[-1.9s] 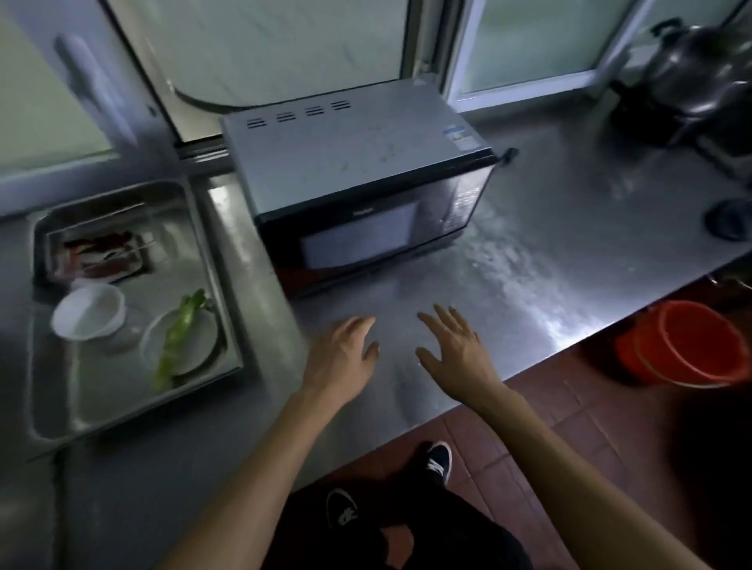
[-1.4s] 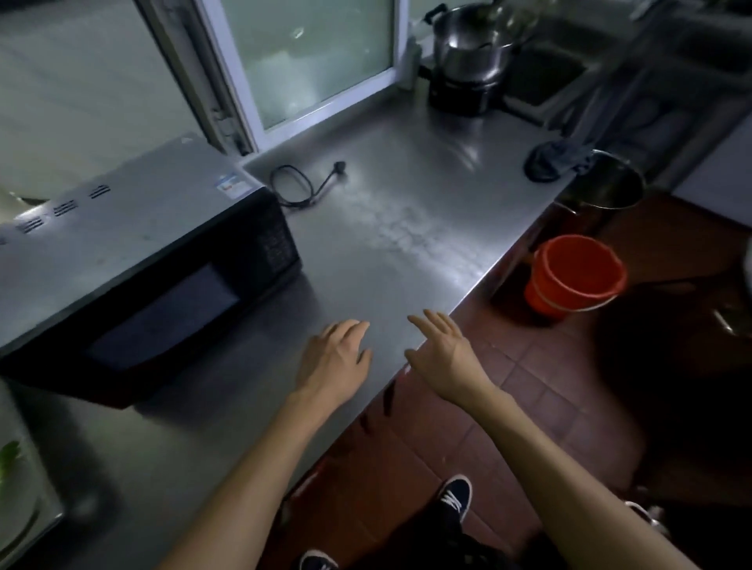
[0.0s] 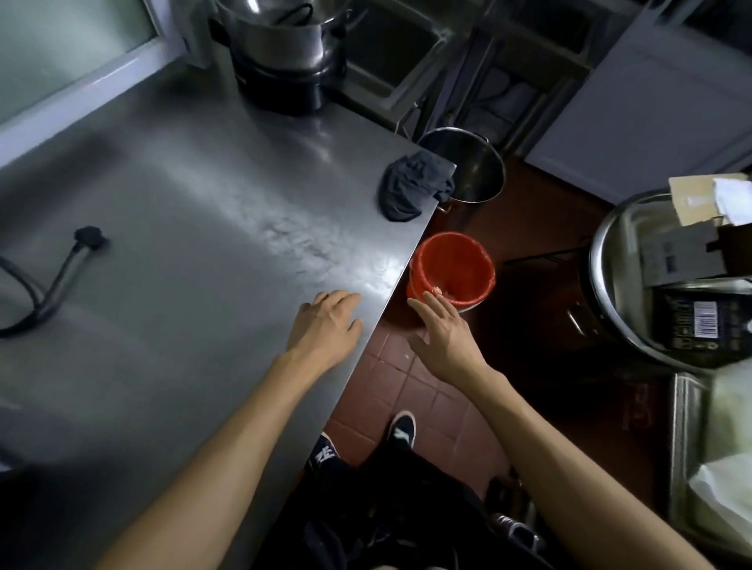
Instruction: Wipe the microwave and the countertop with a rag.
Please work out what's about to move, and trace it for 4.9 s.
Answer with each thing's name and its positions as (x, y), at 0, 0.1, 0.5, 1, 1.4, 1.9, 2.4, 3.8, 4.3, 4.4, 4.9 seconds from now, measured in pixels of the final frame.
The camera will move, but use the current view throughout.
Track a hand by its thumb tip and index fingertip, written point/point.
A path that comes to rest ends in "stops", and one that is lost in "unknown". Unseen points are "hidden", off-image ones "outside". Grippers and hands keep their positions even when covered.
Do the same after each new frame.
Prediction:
dark gray rag: (414, 185) (414, 185) (414, 185) (414, 185) (410, 180) (382, 215) (286, 298) outside outside outside outside
left hand: (356, 317)/(355, 293) (352, 302)/(350, 281) (370, 254)/(363, 239) (405, 199)/(391, 178) (408, 206)/(396, 181) (375, 229)/(371, 208) (290, 333)/(275, 303) outside outside outside outside
right hand: (410, 335)/(413, 295) (406, 320)/(408, 282) (412, 257)/(412, 224) (422, 201)/(421, 168) (415, 200)/(407, 170) (402, 224)/(386, 208) (333, 301)/(301, 289) outside outside outside outside

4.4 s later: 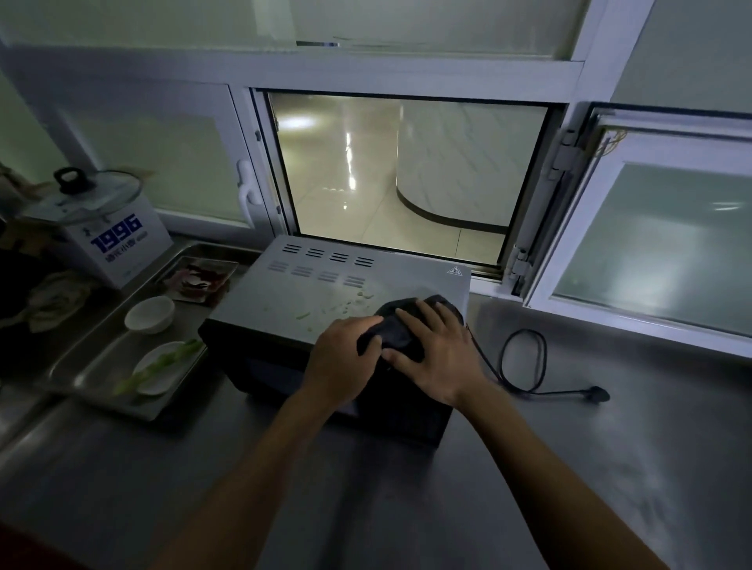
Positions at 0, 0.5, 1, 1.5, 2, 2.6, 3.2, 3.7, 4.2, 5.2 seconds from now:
dark gray rag: (405, 329) (387, 323) (304, 304) (267, 305) (353, 322) (411, 320) (340, 302) (256, 304) (322, 351) (401, 384)
left hand: (375, 336)/(377, 317) (305, 325)/(311, 313) (220, 311)/(229, 305) (191, 309)/(209, 303) (276, 322)/(290, 310) (330, 332)/(341, 321) (227, 315)/(247, 303) (182, 302)/(199, 289) (241, 323)/(258, 311) (336, 350)/(359, 342)
right hand: (388, 349)/(400, 309) (355, 334)/(369, 297) (269, 312)/(288, 280) (233, 316)/(249, 285) (326, 332)/(346, 301) (391, 328)/(406, 298) (306, 309)/(326, 279) (216, 312)/(240, 283) (286, 367)/(315, 338) (372, 368)/(428, 378)

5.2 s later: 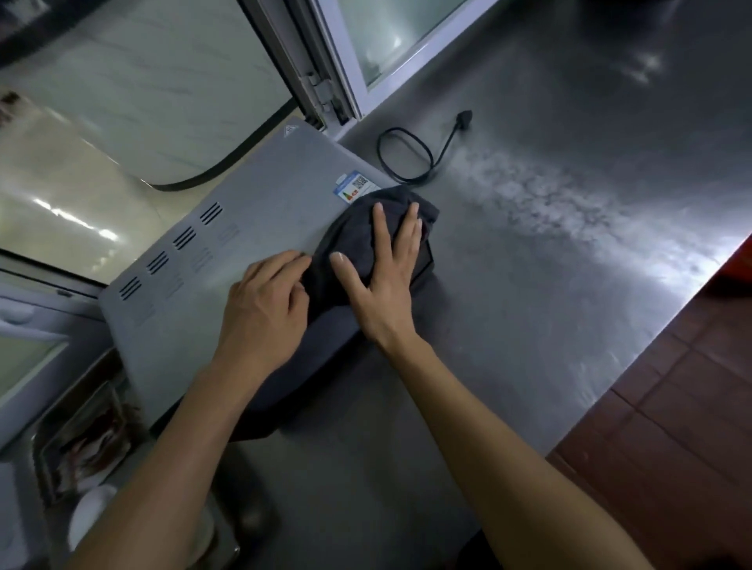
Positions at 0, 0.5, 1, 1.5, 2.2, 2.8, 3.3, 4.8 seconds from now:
dark gray rag: (370, 241) (321, 290) (232, 409) (279, 373) (400, 248) (339, 324) (274, 422) (406, 353)
left hand: (295, 284)/(301, 259) (233, 346)/(246, 319) (161, 415)/(181, 384) (228, 379)/(234, 340) (331, 281)/(334, 250) (280, 345)/(287, 302) (226, 429)/(236, 385) (352, 415)/(352, 385)
right hand: (339, 253)/(383, 206) (297, 295)/(347, 257) (208, 421)/(258, 380) (252, 384)/(299, 352) (398, 240)/(430, 228) (332, 321)/(366, 307) (236, 425)/(279, 399) (387, 367)/(393, 335)

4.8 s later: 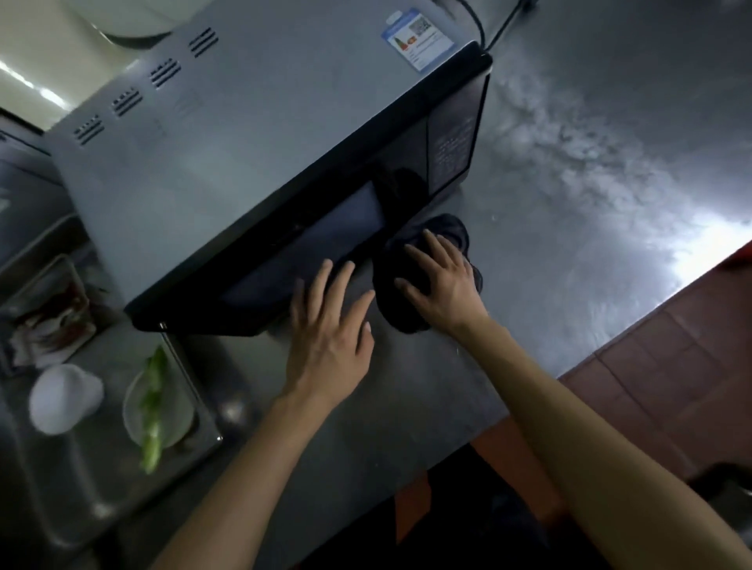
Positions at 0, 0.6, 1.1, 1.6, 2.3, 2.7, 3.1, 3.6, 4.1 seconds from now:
dark gray rag: (423, 268) (436, 243) (446, 226) (371, 277) (280, 353) (303, 366) (388, 311) (453, 225) (434, 240)
left hand: (361, 324)/(364, 292) (435, 294)/(424, 252) (431, 268)/(425, 224) (362, 320)/(351, 279) (289, 402)/(267, 362) (308, 421)/(292, 378) (395, 362)/(375, 320) (455, 267)/(438, 225) (428, 283)/(414, 243)
right hand: (400, 279)/(410, 247) (446, 263)/(448, 237) (450, 228)/(447, 200) (375, 283)/(373, 252) (291, 368)/(289, 334) (321, 389)/(316, 354) (405, 330)/(396, 300) (465, 234)/(459, 207) (442, 249)/(436, 220)

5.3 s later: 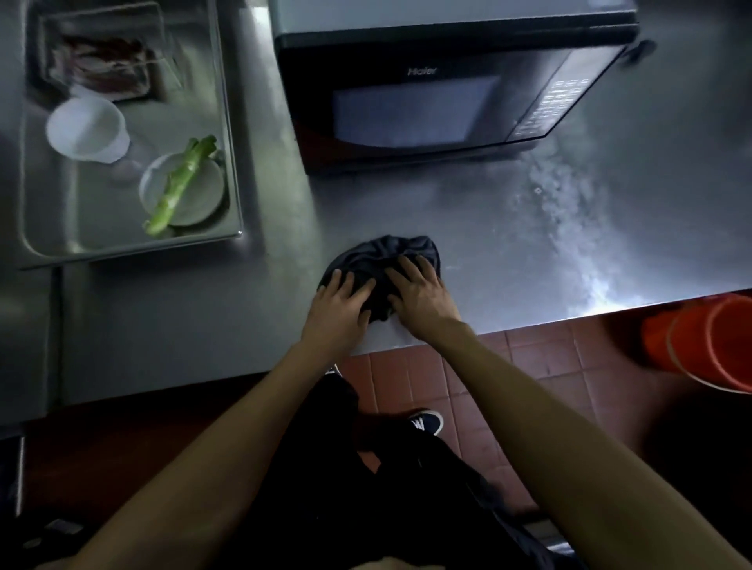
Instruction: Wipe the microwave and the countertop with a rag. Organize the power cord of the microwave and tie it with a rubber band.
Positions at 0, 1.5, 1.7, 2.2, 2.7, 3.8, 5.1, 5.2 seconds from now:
dark gray rag: (381, 268) (745, 305) outside outside outside outside stops
left hand: (364, 314)/(368, 281) (746, 301)/outside outside outside outside outside outside outside
right hand: (391, 294)/(389, 267) outside outside outside outside outside outside outside

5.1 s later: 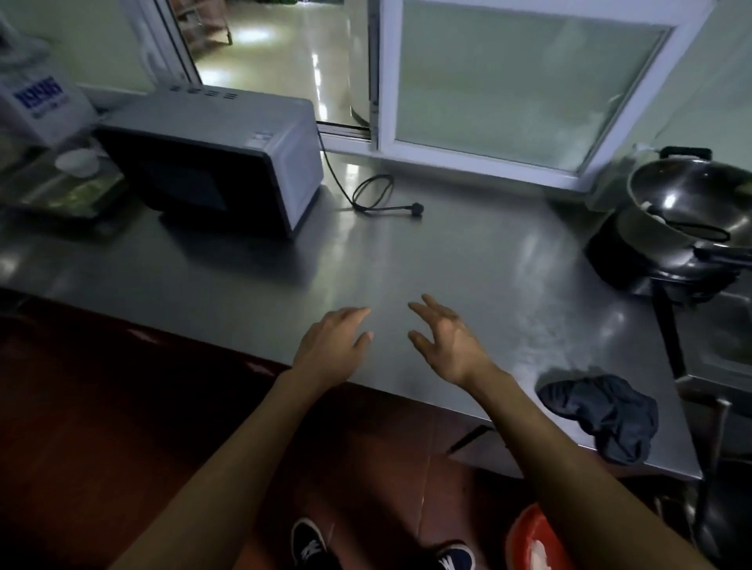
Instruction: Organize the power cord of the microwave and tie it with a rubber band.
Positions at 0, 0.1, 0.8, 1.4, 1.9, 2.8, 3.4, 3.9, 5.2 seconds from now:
black microwave power cord: (372, 197) (372, 197) (372, 197) (372, 197) (372, 197) (376, 212) (381, 201) (372, 182) (381, 138)
left hand: (368, 328)/(364, 302) (338, 322)/(335, 297) (273, 275)/(275, 254) (324, 245)/(327, 234) (352, 209)/(354, 200) (359, 205)/(362, 200) (366, 174)/(373, 182) (345, 165)/(355, 160) (310, 146)/(320, 142)
right hand: (411, 331)/(413, 300) (377, 327)/(380, 295) (321, 279)/(333, 256) (368, 244)/(377, 232) (371, 225)/(379, 215) (385, 217)/(382, 215) (374, 218)/(374, 213) (390, 193)/(398, 179) (371, 111)/(370, 101)

